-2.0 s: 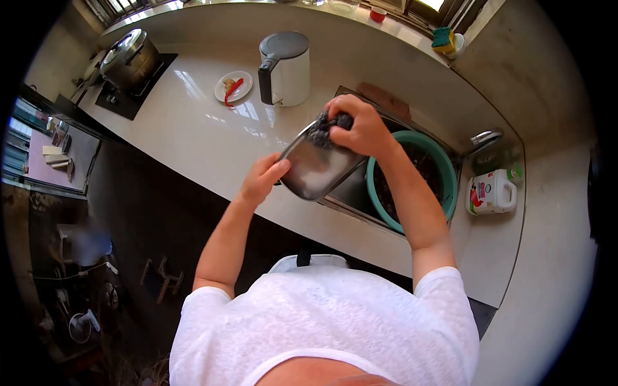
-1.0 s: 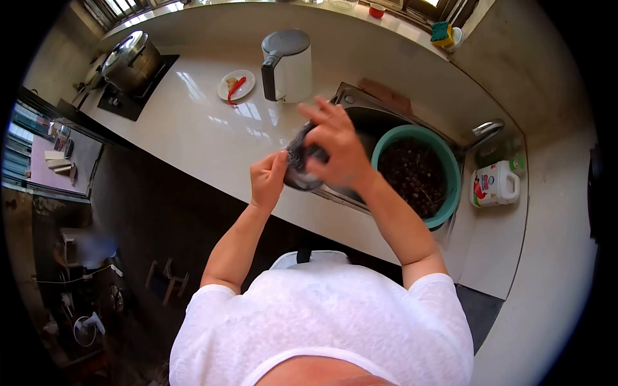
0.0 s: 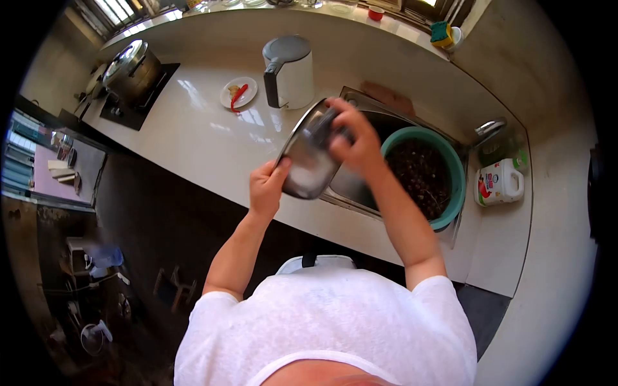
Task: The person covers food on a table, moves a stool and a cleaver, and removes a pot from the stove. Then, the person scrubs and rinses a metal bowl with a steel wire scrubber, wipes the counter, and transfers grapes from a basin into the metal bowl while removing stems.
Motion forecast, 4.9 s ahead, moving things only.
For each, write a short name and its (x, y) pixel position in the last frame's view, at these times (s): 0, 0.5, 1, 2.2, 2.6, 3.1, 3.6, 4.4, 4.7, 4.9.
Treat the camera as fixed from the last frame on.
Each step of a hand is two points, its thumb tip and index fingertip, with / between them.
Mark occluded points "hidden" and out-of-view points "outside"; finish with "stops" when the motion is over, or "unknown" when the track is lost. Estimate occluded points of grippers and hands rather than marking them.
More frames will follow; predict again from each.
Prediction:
stainless steel bowl: (309, 154) (310, 176) (331, 162) (322, 159) (309, 137) (302, 154) (300, 158) (334, 150) (322, 144) (308, 147)
steel wire scrubber: (330, 129) (306, 159) (386, 103) (339, 122) (367, 111) (318, 144) (330, 132) (412, 120) (370, 107) (321, 124)
left hand: (284, 162)/(290, 169) (293, 171)/(300, 175) (314, 177)/(320, 171) (292, 175)/(296, 180) (261, 153)/(272, 144) (267, 160)/(285, 150) (267, 164)/(282, 155) (279, 168)/(296, 154) (271, 167)/(289, 157) (285, 163)/(295, 156)
right hand: (335, 139)/(339, 128) (322, 156)/(320, 142) (391, 100)/(379, 93) (343, 128)/(340, 115) (367, 120)/(369, 115) (321, 145)/(328, 133) (327, 138)/(337, 130) (422, 117)/(403, 99) (377, 112)/(377, 107) (331, 125)/(337, 115)

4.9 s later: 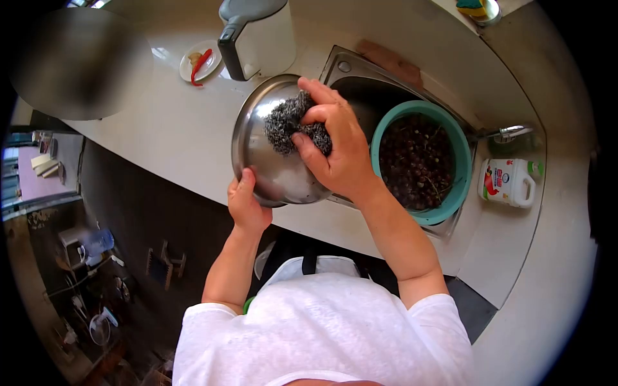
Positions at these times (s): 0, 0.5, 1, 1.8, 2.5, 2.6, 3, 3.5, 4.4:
stainless steel bowl: (280, 145) (299, 133) (298, 139) (361, 120) (358, 140) (355, 141) (356, 142) (357, 144) (350, 134)
steel wire scrubber: (295, 124) (374, 90) (321, 84) (344, 127) (350, 143) (347, 145) (352, 145) (349, 147) (392, 118)
left hand: (248, 172)/(262, 157) (229, 157)/(254, 137) (256, 146)/(275, 134) (335, 127)/(350, 127) (354, 136)/(353, 132) (352, 137)/(351, 133) (356, 135)/(354, 131) (351, 141)/(353, 134) (313, 141)/(323, 138)
right hand: (310, 124)/(319, 108) (381, 93)/(376, 90) (321, 96)/(332, 85) (343, 152)/(351, 130) (410, 148)/(401, 145) (405, 145)/(396, 142) (409, 141)/(399, 135) (397, 150)/(387, 140) (395, 127)/(390, 115)

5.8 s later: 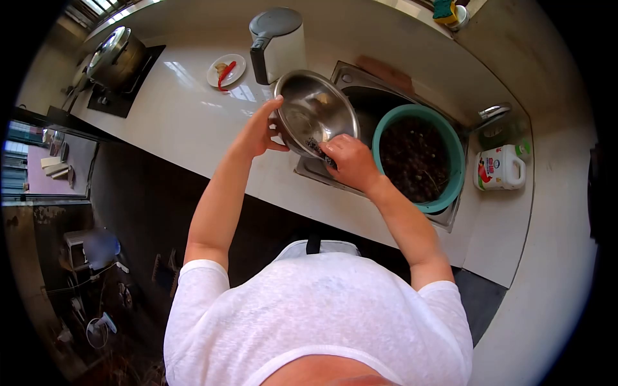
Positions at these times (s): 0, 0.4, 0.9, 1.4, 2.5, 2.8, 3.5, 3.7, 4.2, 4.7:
stainless steel bowl: (315, 113) (333, 118) (325, 120) (328, 134) (429, 140) (433, 136) (432, 146) (435, 149) (432, 150) (425, 151)
steel wire scrubber: (322, 152) (296, 146) (310, 154) (304, 170) (344, 62) stops
left hand: (275, 95)/(280, 103) (288, 124)/(298, 119) (293, 130)/(302, 122) (293, 145)/(293, 132) (406, 136)/(404, 138) (413, 137)/(411, 138) (414, 151)/(411, 146) (416, 153)/(410, 146) (413, 155)/(408, 148) (404, 156)/(402, 155)
right hand: (330, 162)/(325, 149) (304, 155)/(296, 140) (319, 172)/(307, 152) (320, 172)/(315, 159) (476, 131)/(478, 122) (467, 144)/(475, 138) (424, 113)/(418, 122) (434, 120)/(426, 124) (432, 124)/(428, 131) (435, 137)/(431, 133)

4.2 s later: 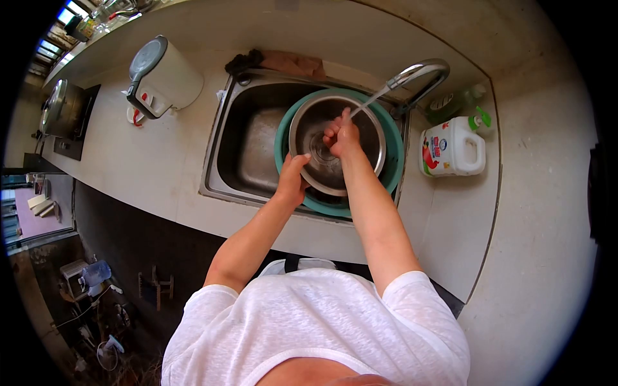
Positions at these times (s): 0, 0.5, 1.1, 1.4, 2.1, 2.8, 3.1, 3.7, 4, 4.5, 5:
stainless steel bowl: (336, 145) (329, 146) (324, 148) (320, 131) (289, 112) (269, 97) (243, 103) (218, 99) (194, 89) (178, 79) (173, 99)
left hand: (306, 157)/(306, 147) (297, 160)/(300, 156) (285, 171)/(298, 163) (281, 155)/(292, 145) (259, 137)/(266, 129) (245, 142)/(252, 135) (221, 141)/(224, 134) (198, 138)/(195, 125) (165, 131)/(167, 122) (141, 131)/(138, 116) (141, 130)/(154, 129)
right hand: (343, 109)/(337, 119) (342, 127)/(340, 121) (440, 95)/(425, 88) (445, 94)/(433, 90) (334, 132)/(322, 121) (290, 130)/(298, 114) (253, 134)/(259, 122) (235, 133)/(234, 135) (246, 115)/(243, 118) (232, 117)/(227, 111) (209, 129)/(211, 108)

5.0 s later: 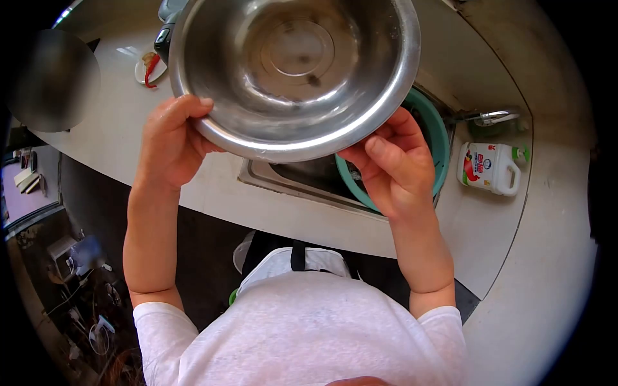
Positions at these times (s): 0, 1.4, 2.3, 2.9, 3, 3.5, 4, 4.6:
stainless steel bowl: (295, 63) (342, 136) (297, 111) (298, 119) (301, 119) (295, 139) (298, 137) (316, 138)
left hand: (201, 99)/(223, 100) (244, 169)/(246, 159) (239, 158)/(216, 128) (258, 163)/(249, 149) (263, 163)/(255, 150) (262, 183)/(255, 177) (265, 180)/(258, 174) (280, 169)/(277, 155)
right hand: (378, 139)/(376, 105) (499, 175)/(479, 140) (380, 165)/(406, 147) (382, 166)/(395, 142) (384, 168)/(395, 143) (370, 163)/(374, 143) (377, 164)/(376, 147) (457, 159)/(458, 141)

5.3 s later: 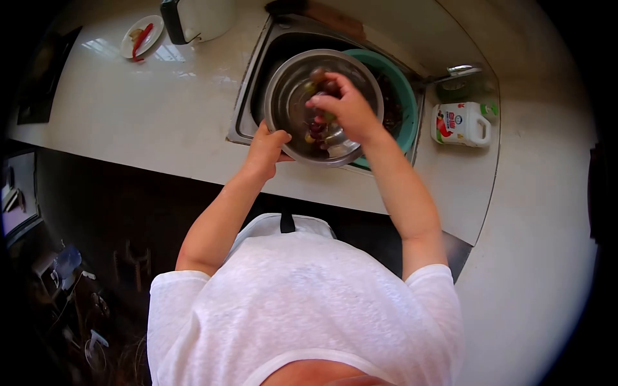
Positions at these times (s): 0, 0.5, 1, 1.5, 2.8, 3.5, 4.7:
stainless steel bowl: (323, 107) (310, 101) (349, 99) (314, 96) (320, 120) (308, 117) (313, 115)
bunch of red grapes with green stem: (320, 111) (308, 118) (351, 118) (317, 114) (314, 142) (309, 137) (306, 134)
bunch of red grapes: hidden hidden hidden hidden (328, 113) (308, 113) (312, 110)
left hand: (288, 137)/(286, 118) (279, 136)/(276, 122) (317, 140)/(315, 127) (290, 136)/(291, 128) (292, 152)/(288, 136) (290, 155)/(283, 143) (287, 146)/(282, 133)
right hand: (317, 99)/(317, 79) (388, 110)/(397, 96) (364, 120)/(370, 104) (365, 130)/(368, 114) (348, 114)/(342, 97) (365, 117)/(379, 93) (414, 110)/(408, 100)

